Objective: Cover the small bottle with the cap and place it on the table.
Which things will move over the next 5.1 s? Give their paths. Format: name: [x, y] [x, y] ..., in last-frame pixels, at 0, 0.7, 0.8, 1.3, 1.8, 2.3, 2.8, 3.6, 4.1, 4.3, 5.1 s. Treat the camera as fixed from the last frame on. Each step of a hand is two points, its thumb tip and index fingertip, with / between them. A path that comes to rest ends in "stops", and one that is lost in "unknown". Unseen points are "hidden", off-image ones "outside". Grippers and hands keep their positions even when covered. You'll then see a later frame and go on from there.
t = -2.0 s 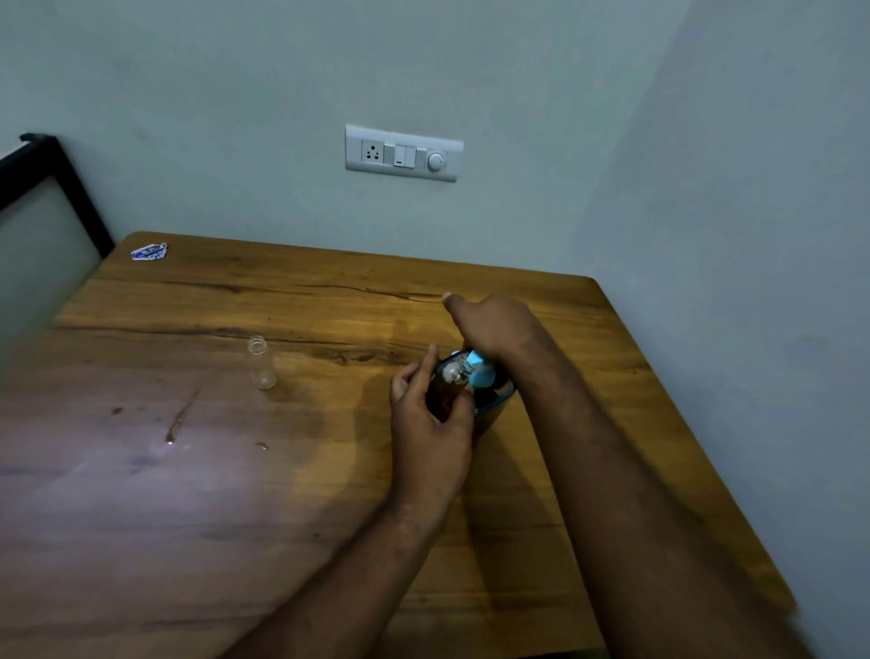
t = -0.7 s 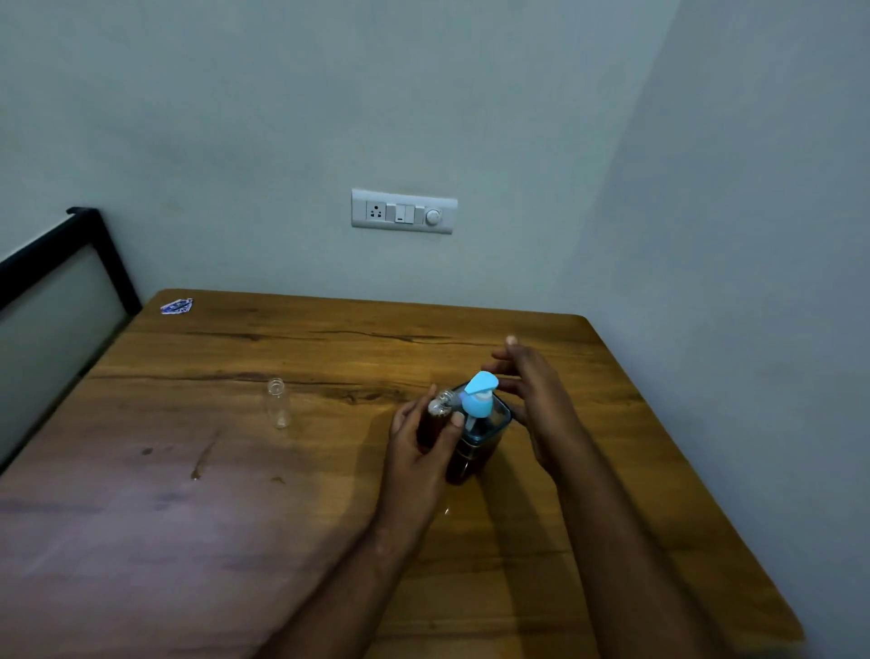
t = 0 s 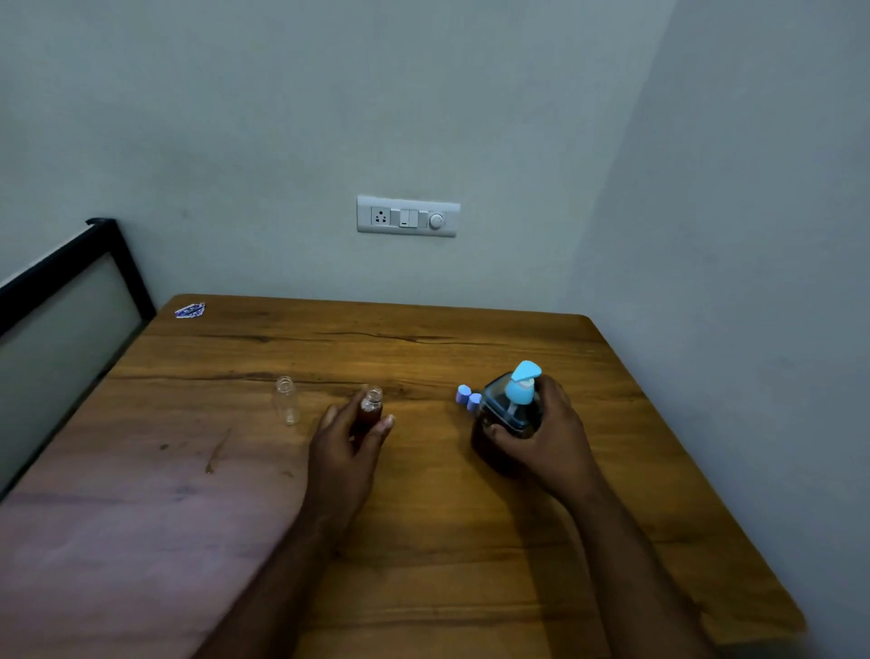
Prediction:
large bottle with blue pump: [510, 419] [535, 400] stops
small clear bottle: [367, 412] [379, 423] [383, 426] [387, 427] [385, 427] [381, 429] [379, 432] [377, 436] [382, 437] [382, 438] [400, 442]
small light blue cap: [476, 402] [476, 402] [476, 402] [437, 406] [393, 410] [392, 404] [388, 409] [388, 416] [391, 415] [389, 415] [402, 422]
left hand: [385, 421]/[371, 390] [397, 433]/[390, 405] [401, 437]/[393, 410] [401, 439]/[394, 412] [392, 436]/[398, 407] [389, 438]/[395, 413] [390, 435]/[397, 416] [389, 438]/[396, 421] [389, 438]/[399, 418] [390, 438]/[399, 420] [393, 458]/[404, 426]
right hand: [491, 432]/[522, 377] [502, 406]/[515, 391] [461, 413]/[467, 393] [471, 397]/[471, 392] [396, 413]/[382, 398] [380, 412]/[374, 389] [384, 411]/[380, 395] [378, 418]/[376, 395] [378, 420]/[375, 391] [378, 421]/[373, 394] [386, 442]/[401, 431]

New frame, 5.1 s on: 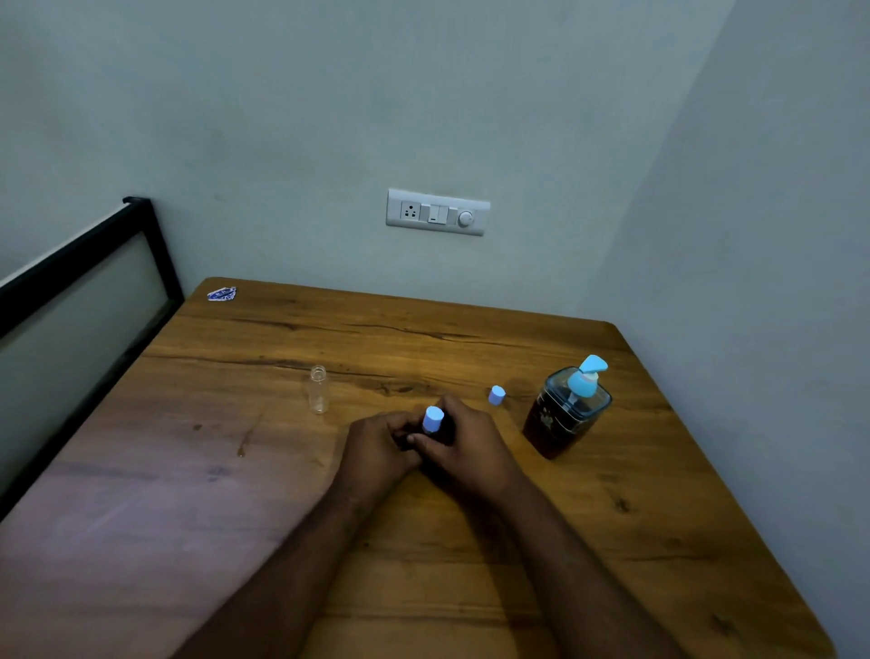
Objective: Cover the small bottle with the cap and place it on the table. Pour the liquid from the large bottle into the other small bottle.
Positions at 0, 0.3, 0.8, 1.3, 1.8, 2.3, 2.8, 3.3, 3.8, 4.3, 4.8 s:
large bottle with blue pump: [568, 408] [568, 408] [568, 408] [566, 412] [503, 418] [501, 418] [500, 419] [500, 421] [499, 423] [495, 429] [495, 430]
small clear bottle: [428, 439] [517, 466] [591, 472] [581, 475] stops
small clear bottle: [318, 390] [318, 390] [318, 390] [361, 393] [438, 409] [460, 400] [459, 395] [468, 394] [464, 395] stops
small light blue cap: [432, 419] [520, 450] [598, 454] stops
left hand: [420, 454]/[434, 423] [433, 443]/[435, 409] [339, 405]/[279, 379] [379, 398]/[381, 383] [447, 422]/[451, 404] [456, 407]/[465, 379] [451, 412]/[455, 379] [461, 414]/[457, 387] [458, 417]/[453, 390] [452, 414]/[448, 388] [455, 421]/[450, 393]
right hand: [416, 437]/[432, 428] [497, 467]/[509, 458] [567, 469]/[589, 442] [544, 403]/[583, 367] [474, 409]/[524, 375] [521, 321]/[501, 362] [492, 327]/[497, 378] [480, 347]/[499, 370] [489, 348]/[501, 373] [483, 350]/[496, 377] [477, 344]/[496, 378]

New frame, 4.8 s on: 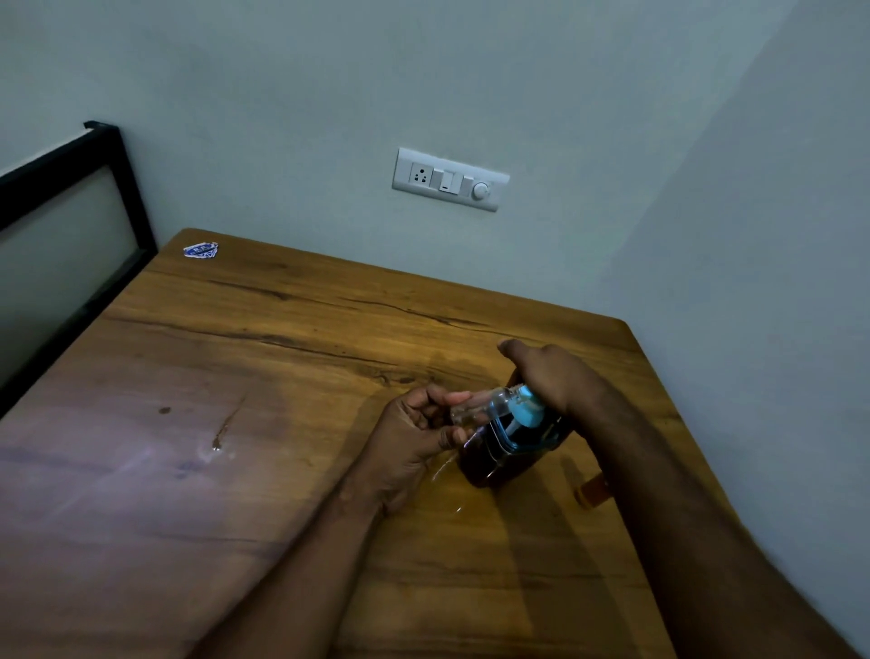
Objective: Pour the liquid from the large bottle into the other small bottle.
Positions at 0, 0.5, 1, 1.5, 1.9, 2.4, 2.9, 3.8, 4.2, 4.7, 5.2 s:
large bottle with blue pump: [510, 439] [506, 439] [503, 442] [502, 444] [504, 447] [503, 448] [503, 451] [502, 455] stops
small clear bottle: [478, 406] [478, 410] [473, 411] [472, 412] [473, 417] [473, 418] [472, 417] [474, 427] [474, 430] stops
left hand: [475, 434]/[468, 398] [475, 440]/[462, 405] [468, 440]/[457, 405] [469, 443]/[462, 403] [470, 450]/[463, 410] [470, 452]/[462, 412] [467, 453]/[460, 410] [469, 462]/[458, 423] [473, 467]/[459, 424] [468, 466]/[457, 425] [466, 468]/[454, 425]
right hand: [498, 341]/[512, 379] [493, 330]/[512, 385] [494, 328]/[507, 370] [486, 333]/[504, 371] [480, 330]/[498, 370] [482, 329]/[498, 375] [488, 331]/[501, 375] [489, 336]/[500, 383] stops

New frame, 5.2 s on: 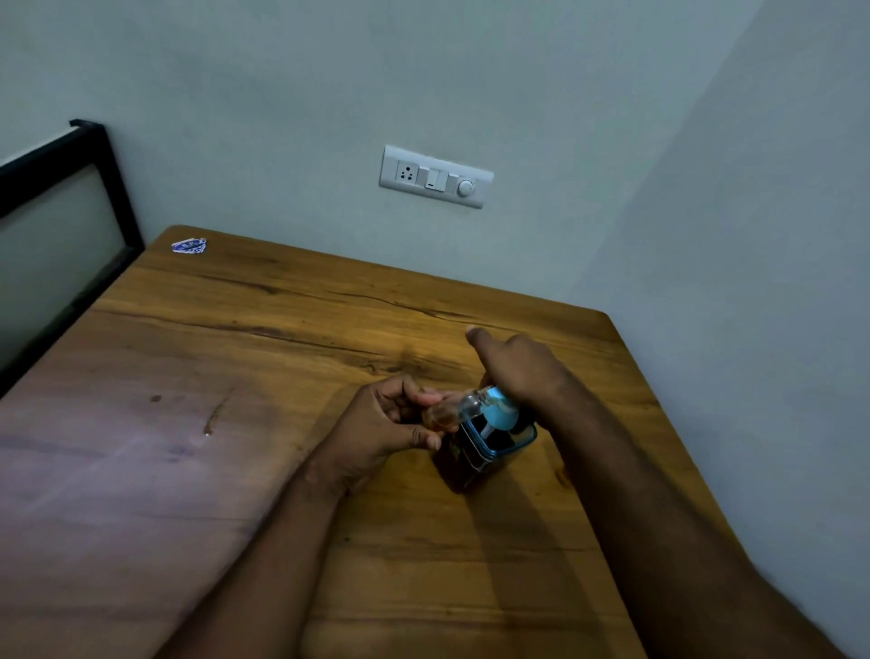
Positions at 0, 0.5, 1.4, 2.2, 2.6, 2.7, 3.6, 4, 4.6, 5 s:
small clear bottle: [451, 412] [451, 412] [451, 412] [452, 415] [451, 415] [451, 418] [450, 420] [451, 421] [472, 416] [457, 408]
right hand: [468, 325]/[483, 370] [469, 325]/[481, 374] [470, 328]/[484, 373] [480, 315]/[485, 380] [471, 320]/[484, 372] [476, 321]/[488, 375] [474, 324]/[484, 378] [487, 316]/[479, 382] [515, 328]/[499, 368] [504, 324]/[483, 362]

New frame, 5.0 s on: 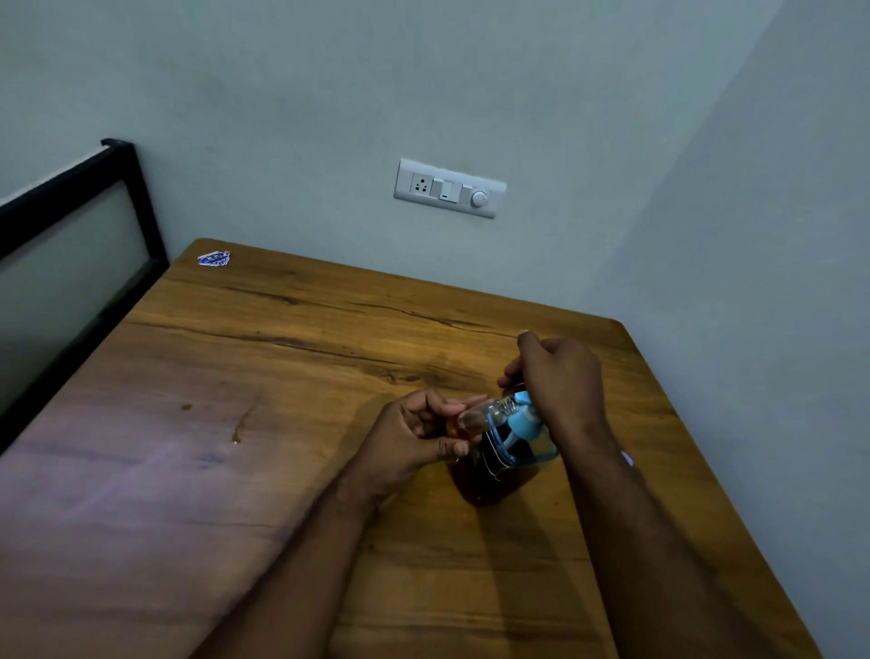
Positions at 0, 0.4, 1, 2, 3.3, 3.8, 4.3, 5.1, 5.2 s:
large bottle with blue pump: [504, 451] [501, 454] [503, 455] [495, 435] stops
small clear bottle: [478, 419] [473, 425] [470, 425] [469, 411] [463, 412] stops
left hand: [467, 452]/[457, 419] [463, 452]/[450, 429] [466, 451]/[454, 423] [468, 433]/[458, 405] stops
right hand: [523, 335]/[502, 373] [526, 346]/[503, 374] [511, 353]/[496, 378] [527, 362]/[497, 386] [509, 384]/[488, 391] [512, 382]/[490, 383] [512, 379]/[489, 382] [506, 378]/[484, 382] [505, 376]/[482, 384]

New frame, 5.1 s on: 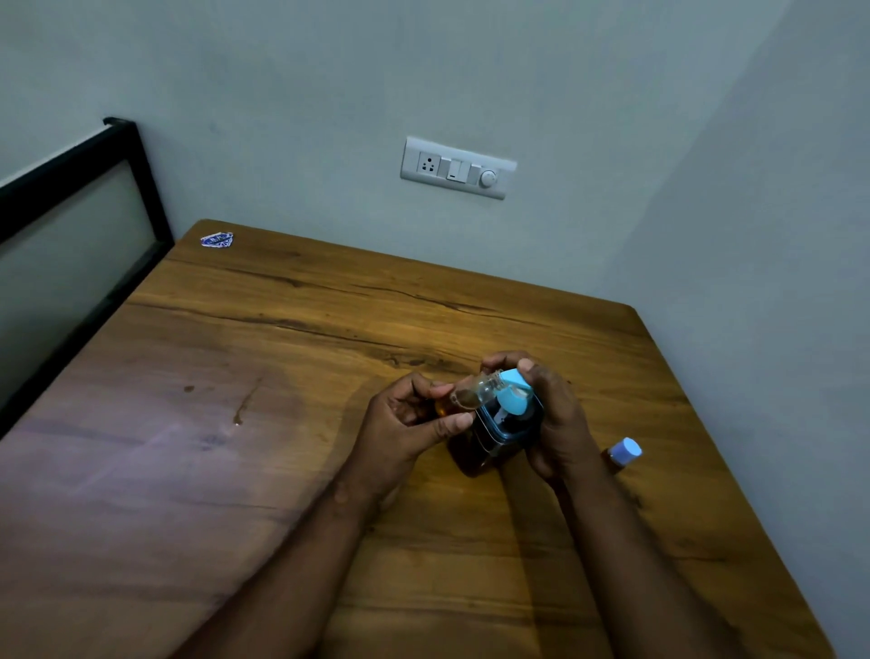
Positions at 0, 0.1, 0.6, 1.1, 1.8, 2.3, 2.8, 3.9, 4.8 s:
right hand: [512, 362]/[489, 366] [510, 360]/[487, 368] [510, 360]/[491, 377] [512, 359]/[489, 358] [509, 356]/[484, 344] [520, 337]/[484, 336] [498, 293]/[472, 358] [481, 300]/[475, 374] [484, 298]/[478, 378]

